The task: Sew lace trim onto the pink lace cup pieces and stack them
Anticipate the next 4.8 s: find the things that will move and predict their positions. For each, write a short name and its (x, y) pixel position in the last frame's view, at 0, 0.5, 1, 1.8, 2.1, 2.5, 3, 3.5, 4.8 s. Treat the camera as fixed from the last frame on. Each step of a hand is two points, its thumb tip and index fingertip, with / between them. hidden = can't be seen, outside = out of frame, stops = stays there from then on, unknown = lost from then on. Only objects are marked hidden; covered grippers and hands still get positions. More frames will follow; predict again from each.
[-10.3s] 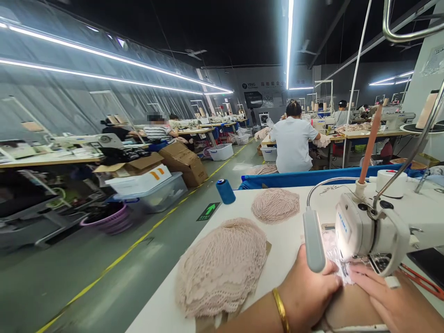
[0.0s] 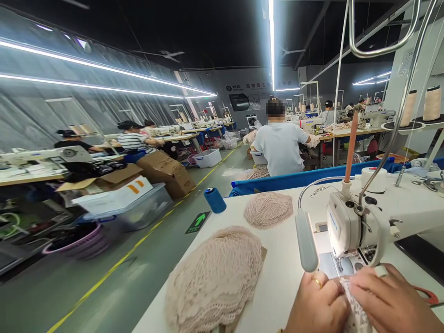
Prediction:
pink lace cup piece: (355, 307) (355, 302) (356, 299) (358, 294) (362, 293) (361, 287) (359, 288) (354, 285) (350, 278)
left hand: (346, 294)/(342, 305) (341, 289)/(341, 294) (337, 281)/(339, 287) (340, 287)/(344, 284) (332, 291)/(342, 284) (347, 294)/(334, 289) (338, 288)/(342, 293) (348, 305)/(340, 306) (340, 282)/(340, 287)
right hand: (367, 297)/(349, 293) (362, 288)/(344, 288) (366, 282)/(344, 275) (357, 302)/(348, 289) (365, 277)/(357, 282) (364, 266)/(357, 263) (361, 291)/(353, 285) (359, 324)/(356, 307) (359, 291)/(351, 281)

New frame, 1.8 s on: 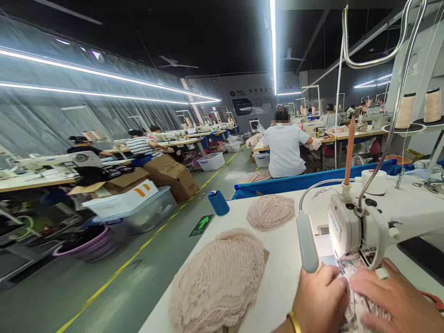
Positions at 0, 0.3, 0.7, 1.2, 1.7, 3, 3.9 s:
pink lace cup piece: (361, 298) (365, 297) (364, 291) (362, 291) (357, 289) (352, 281) (340, 267)
left hand: (342, 290)/(347, 288) (335, 295)/(345, 288) (350, 298)/(337, 292) (341, 291)/(345, 297) (351, 309)/(343, 310) (343, 285)/(343, 291) (330, 284)/(325, 282)
right hand: (360, 306)/(351, 293) (368, 280)/(360, 285) (366, 269)/(360, 266) (363, 295)/(356, 289) (362, 329)/(359, 311) (362, 294)/(354, 285) (363, 298)/(349, 281)

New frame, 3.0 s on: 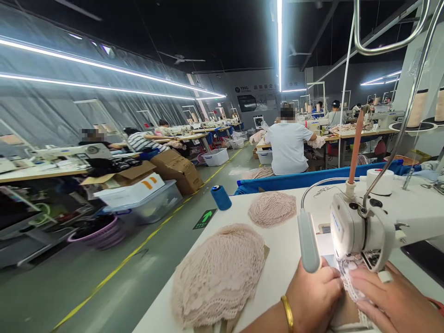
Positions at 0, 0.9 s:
pink lace cup piece: (352, 282) (340, 267)
left hand: (343, 286)/(342, 291) (330, 283)/(325, 281)

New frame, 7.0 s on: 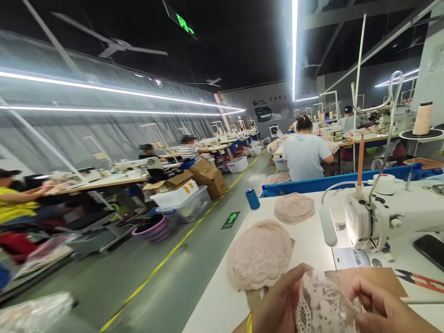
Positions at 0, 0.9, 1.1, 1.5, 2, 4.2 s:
pink lace cup piece: (325, 303) (364, 299) (361, 299) (358, 298) (365, 294) (371, 305)
left hand: (311, 272)/(315, 281) (360, 289)/(347, 282) (357, 294)/(347, 280) (356, 282)/(352, 287) (359, 284)/(361, 288) (356, 278)/(359, 284)
right hand: (359, 321)/(349, 310) (361, 281)/(357, 277) (365, 283)/(361, 284) (367, 280)/(360, 279) (363, 284)/(361, 280) (365, 269)/(364, 274)

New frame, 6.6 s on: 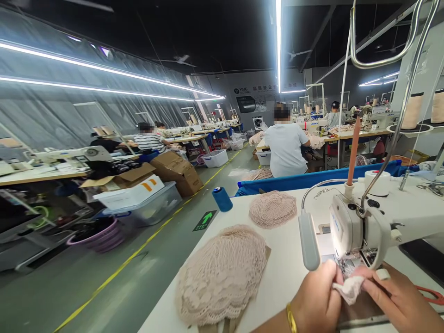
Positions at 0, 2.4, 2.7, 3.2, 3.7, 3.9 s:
left hand: (333, 293)/(338, 288) (356, 294)/(341, 297) (358, 324)/(353, 329) (355, 319)/(354, 324) (344, 298)/(347, 300) (346, 291)/(348, 294)
right hand: (363, 280)/(354, 283) (361, 277)/(349, 278) (348, 289)/(349, 278) (370, 305)/(370, 319) (366, 292)/(351, 284) (361, 295)/(348, 277)

